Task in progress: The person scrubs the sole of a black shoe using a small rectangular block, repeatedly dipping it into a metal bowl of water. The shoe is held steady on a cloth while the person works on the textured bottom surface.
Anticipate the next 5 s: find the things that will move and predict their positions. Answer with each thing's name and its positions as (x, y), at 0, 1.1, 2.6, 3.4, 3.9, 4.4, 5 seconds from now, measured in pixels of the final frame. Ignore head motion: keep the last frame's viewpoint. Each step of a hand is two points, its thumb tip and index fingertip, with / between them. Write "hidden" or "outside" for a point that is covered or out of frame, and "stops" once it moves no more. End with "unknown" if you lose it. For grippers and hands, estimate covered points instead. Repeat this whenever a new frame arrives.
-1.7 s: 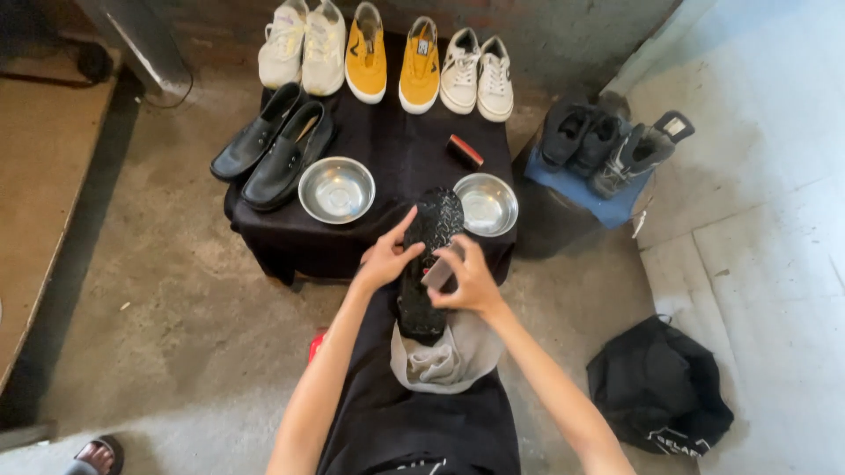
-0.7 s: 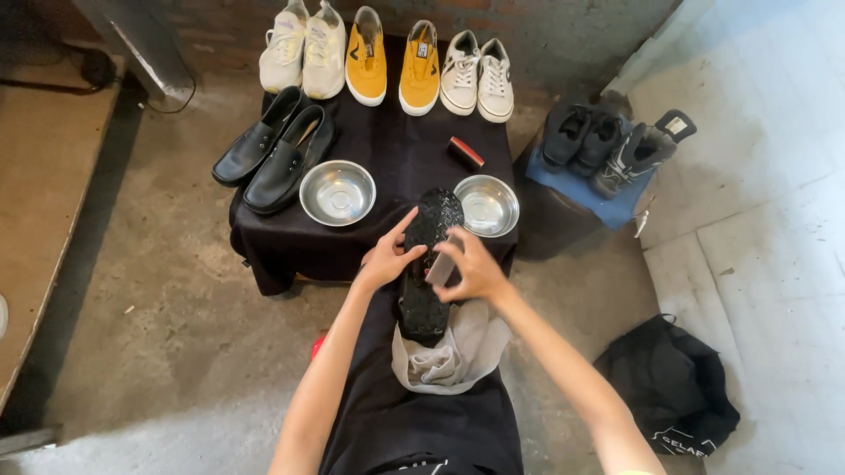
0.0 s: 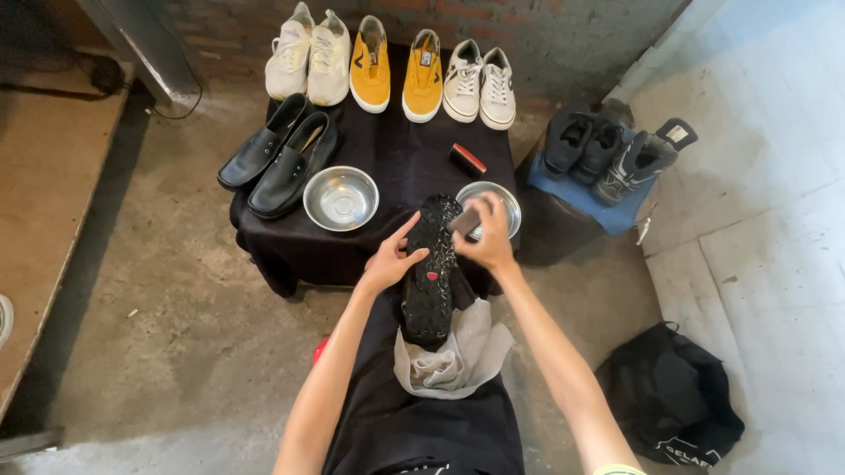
small rectangular scrubbing block: (467, 220) (438, 267) (461, 188) (462, 202) (457, 184) (461, 220) (450, 218)
right hand: (452, 236)/(466, 201) (427, 293)/(431, 250) (446, 194)/(471, 179) (445, 206)/(470, 197) (442, 188)/(468, 179) (446, 233)/(465, 207) (436, 234)/(455, 202)

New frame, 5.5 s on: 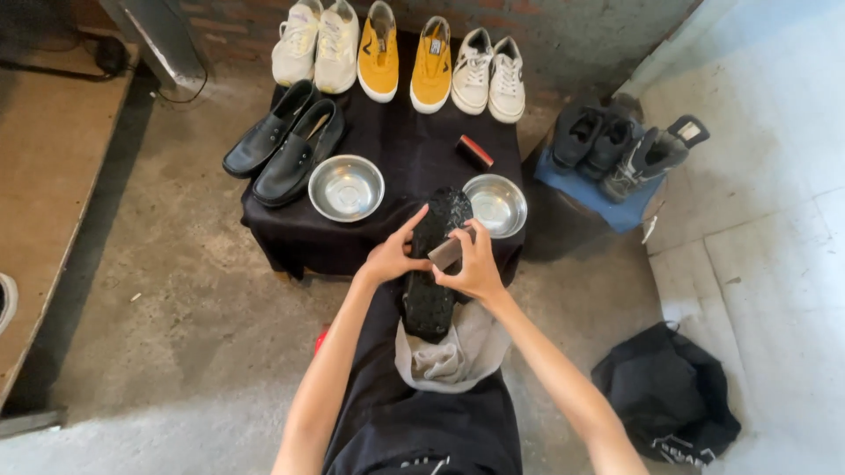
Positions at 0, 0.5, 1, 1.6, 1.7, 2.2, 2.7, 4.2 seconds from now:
small rectangular scrubbing block: (448, 251) (428, 239) (449, 200) (433, 237) (449, 206) (433, 256) (430, 221) (427, 210)
right hand: (432, 269)/(452, 234) (421, 263)/(427, 220) (436, 218)/(452, 183) (425, 260)/(432, 217) (434, 224)/(452, 191) (422, 278)/(429, 239) (419, 240)/(425, 204) (418, 230)/(425, 191)

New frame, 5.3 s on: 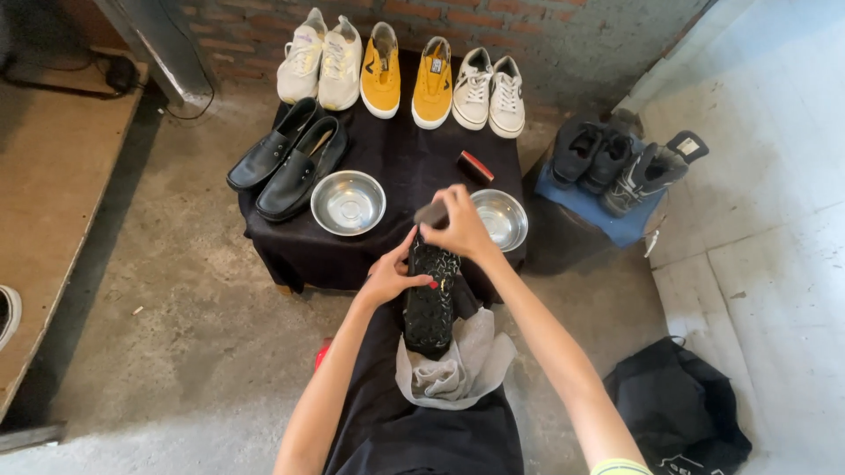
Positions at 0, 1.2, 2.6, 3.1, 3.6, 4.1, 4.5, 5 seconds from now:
small rectangular scrubbing block: (432, 214) (455, 199) (440, 245) (468, 205) (461, 215) (425, 258) (451, 239) (423, 273)
right hand: (419, 232)/(434, 203) (444, 210)/(461, 189) (430, 267)/(439, 227) (451, 221)/(476, 189) (444, 230)/(467, 204) (412, 279)/(428, 240) (436, 255)/(457, 222) (412, 292)/(424, 250)

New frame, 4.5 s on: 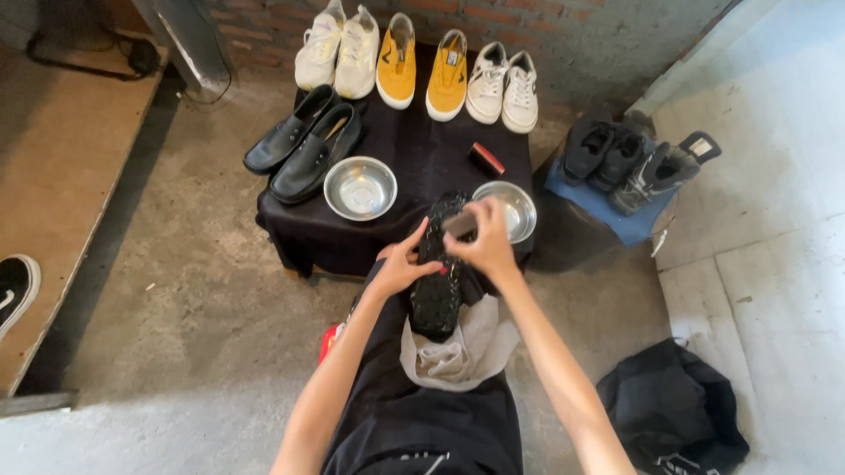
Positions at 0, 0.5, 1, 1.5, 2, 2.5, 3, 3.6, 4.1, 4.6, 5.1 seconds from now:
small rectangular scrubbing block: (461, 224) (432, 256) (450, 240) (452, 228) (465, 205) (443, 223) (458, 189) (460, 184) (456, 180) (441, 218) (462, 206)
right hand: (445, 240)/(467, 208) (421, 275)/(434, 234) (435, 257)/(456, 223) (438, 246)/(453, 209) (451, 219)/(467, 191) (435, 245)/(439, 202) (444, 202)/(459, 179) (448, 196)/(461, 175) (443, 186)/(456, 174) (431, 240)/(435, 201) (449, 224)/(464, 189)

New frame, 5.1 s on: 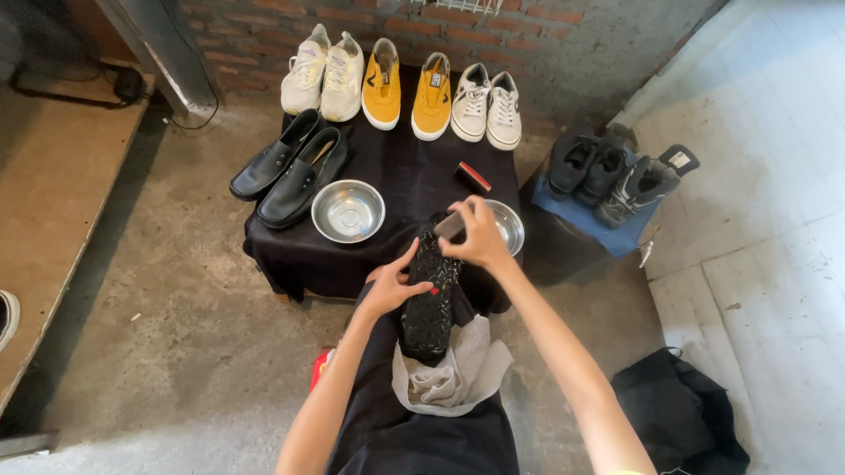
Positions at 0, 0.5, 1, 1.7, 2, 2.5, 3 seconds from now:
small rectangular scrubbing block: (450, 226) (458, 200) (450, 197) (435, 247) (432, 249) (434, 243) (449, 215)
right hand: (438, 243)/(452, 208) (444, 209)/(461, 194) (438, 200)/(452, 193) (423, 268)/(435, 230) (420, 266)/(434, 234) (423, 262)/(433, 225) (435, 229)/(455, 203)

